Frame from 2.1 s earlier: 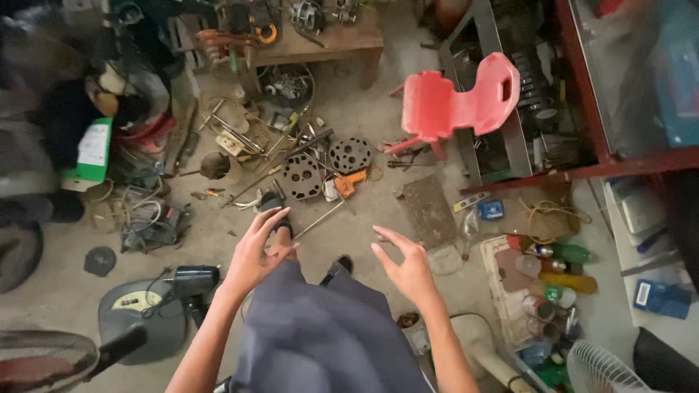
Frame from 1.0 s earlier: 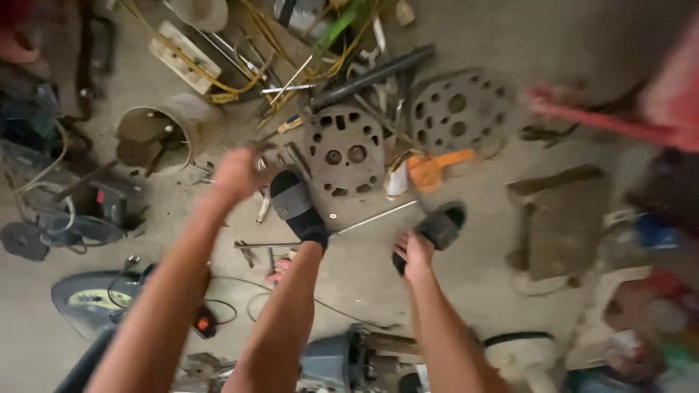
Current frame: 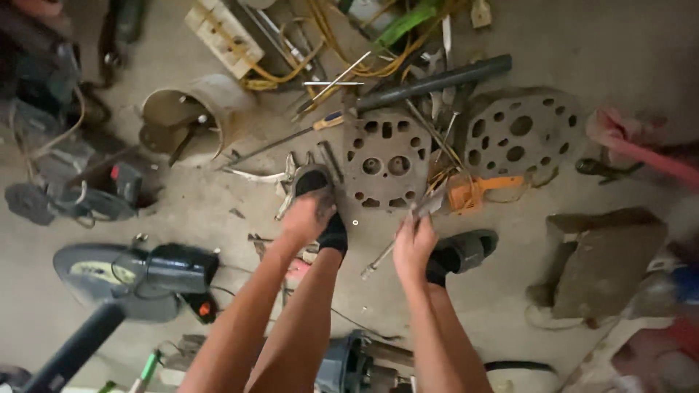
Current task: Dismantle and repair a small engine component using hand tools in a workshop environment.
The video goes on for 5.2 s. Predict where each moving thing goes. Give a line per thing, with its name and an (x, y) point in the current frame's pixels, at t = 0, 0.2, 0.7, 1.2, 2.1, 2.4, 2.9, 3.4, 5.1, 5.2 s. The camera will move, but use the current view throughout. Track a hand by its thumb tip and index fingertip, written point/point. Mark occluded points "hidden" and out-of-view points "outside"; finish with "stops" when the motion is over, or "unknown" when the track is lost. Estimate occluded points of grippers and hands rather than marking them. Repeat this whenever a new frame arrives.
T-handle socket wrench: (402, 236) (419, 241) (541, 251) (585, 279) (560, 263) (612, 275) hidden hidden hidden hidden
small open-end spanner: (324, 209) (326, 236) (380, 244) (427, 249) hidden hidden hidden hidden hidden hidden
left hand: (334, 209)/(330, 191) (336, 238)/(331, 227) (390, 246)/(382, 234) (440, 257)/(427, 241) (456, 200)/(449, 177) (407, 194)/(408, 158) unknown
right hand: (415, 211)/(408, 223) (427, 199)/(421, 216) (567, 206)/(549, 226) (565, 217)/(563, 229) (549, 267)/(546, 274) (597, 274)/(587, 267) unknown

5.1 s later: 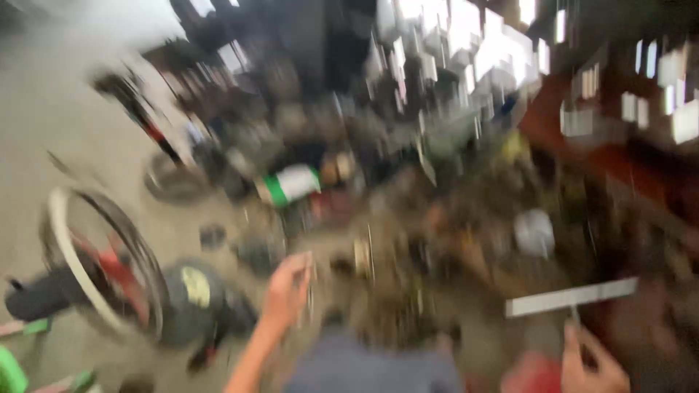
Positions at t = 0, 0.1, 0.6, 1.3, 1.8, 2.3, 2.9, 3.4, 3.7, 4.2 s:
T-handle socket wrench: (576, 319) (599, 365) outside outside outside outside outside outside outside outside
small open-end spanner: (309, 282) (314, 291) (344, 345) outside outside outside hidden hidden hidden hidden
left hand: (307, 271)/(307, 259) (314, 281)/(315, 267) (350, 345)/(354, 331) outside outside outside/(378, 386) outside outside outside outside
right hand: (574, 345)/(581, 349) (586, 373)/(595, 378) outside outside outside outside outside outside outside outside

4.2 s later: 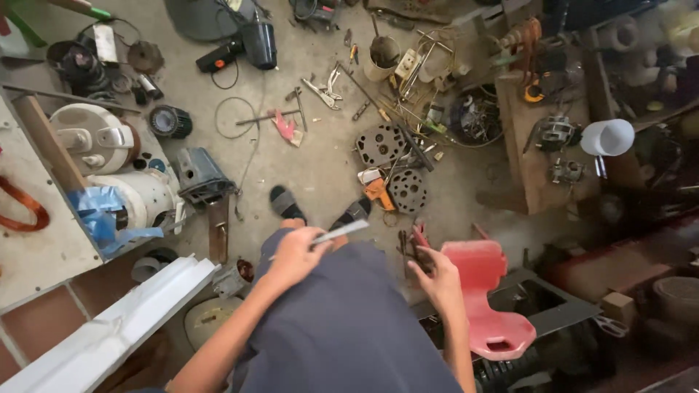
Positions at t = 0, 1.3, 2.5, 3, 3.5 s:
T-handle socket wrench: (331, 236) outside (362, 25) (360, 127) (359, 186)
left hand: (329, 243)/(325, 235) outside/(266, 2) (320, 9)/(326, 0) (335, 89)/(335, 87) (340, 94)/(331, 88)
right hand: (410, 262)/(420, 244) (416, 84)/(420, 87) (374, 30)/(368, 42) unknown

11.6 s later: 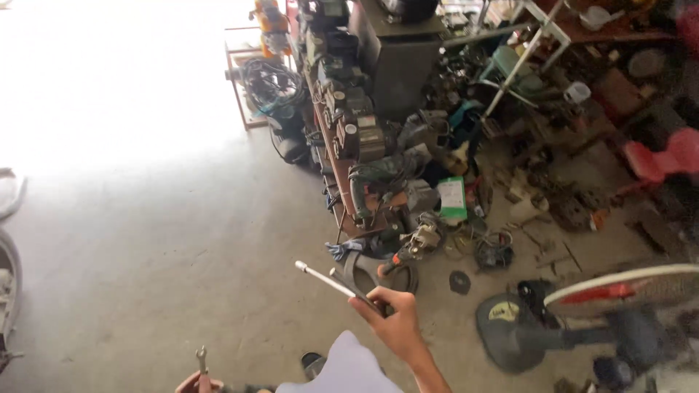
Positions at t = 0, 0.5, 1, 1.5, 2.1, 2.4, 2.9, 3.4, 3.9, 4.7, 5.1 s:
T-handle socket wrench: (342, 288) (268, 271) (308, 241) (320, 275) (427, 294) (463, 264) (502, 258) (528, 254) (488, 275) (397, 168) (376, 150)
small open-end spanner: (203, 366) (186, 233) (225, 161) (268, 175) (389, 240) (403, 244) (401, 268) (402, 252) (400, 268) (308, 209) (300, 161)
left hand: (209, 377)/(203, 373) (181, 244)/(186, 237) (218, 166)/(224, 164) (258, 174)/(261, 175) (389, 240)/(390, 240) (405, 244)/(402, 243) (397, 270)/(394, 268) (401, 254)/(397, 254) (401, 267)/(407, 268) (309, 209)/(313, 211) (296, 162)/(299, 165)
right hand: (353, 303)/(365, 313) (292, 295)/(291, 315) (310, 272)/(301, 288) (322, 315)/(294, 323) (444, 320)/(428, 336) (480, 284)/(474, 301) (529, 274)/(527, 287) (554, 259)/(561, 270) (521, 277)/(523, 285) (429, 157)/(431, 172) (399, 150)/(401, 160)

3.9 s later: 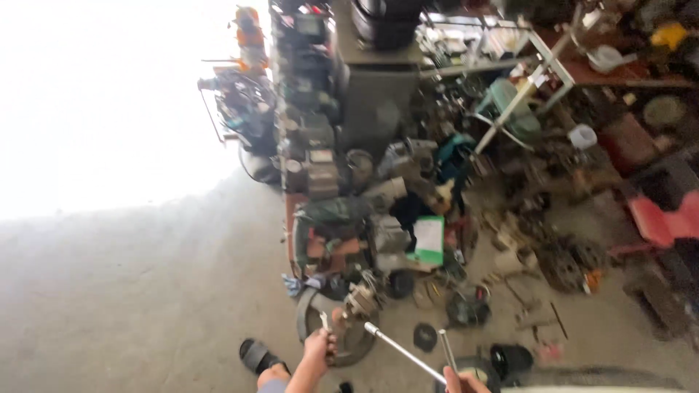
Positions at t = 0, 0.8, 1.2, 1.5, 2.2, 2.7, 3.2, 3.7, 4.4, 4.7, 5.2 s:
T-handle socket wrench: (414, 358) (309, 226) (304, 195) (297, 173) (263, 130) (262, 146) (269, 161) (263, 157) (256, 172) (258, 169) (260, 161)
small open-end spanner: (325, 327) (207, 258) (213, 198) (251, 146) (288, 146) (294, 138) (263, 148) (291, 139) (281, 135) (288, 145) (276, 140)
left hand: (327, 326)/(333, 329) (206, 259)/(212, 260) (207, 199)/(212, 203) (243, 145)/(247, 150) (287, 142)/(291, 143) (294, 135)/(301, 136) (264, 147)/(265, 149) (293, 133)/(297, 138) (278, 134)/(281, 136) (280, 139)/(283, 144) (266, 133)/(272, 137)
right hand: (450, 369)/(452, 378) (343, 220)/(346, 238) (326, 198)/(328, 210) (311, 175)/(310, 188) (265, 132)/(258, 146) (253, 150)/(245, 161) (260, 170)/(252, 178) (256, 165)/(247, 173) (250, 179)/(240, 186) (250, 179)/(240, 185) (257, 171)/(244, 178)

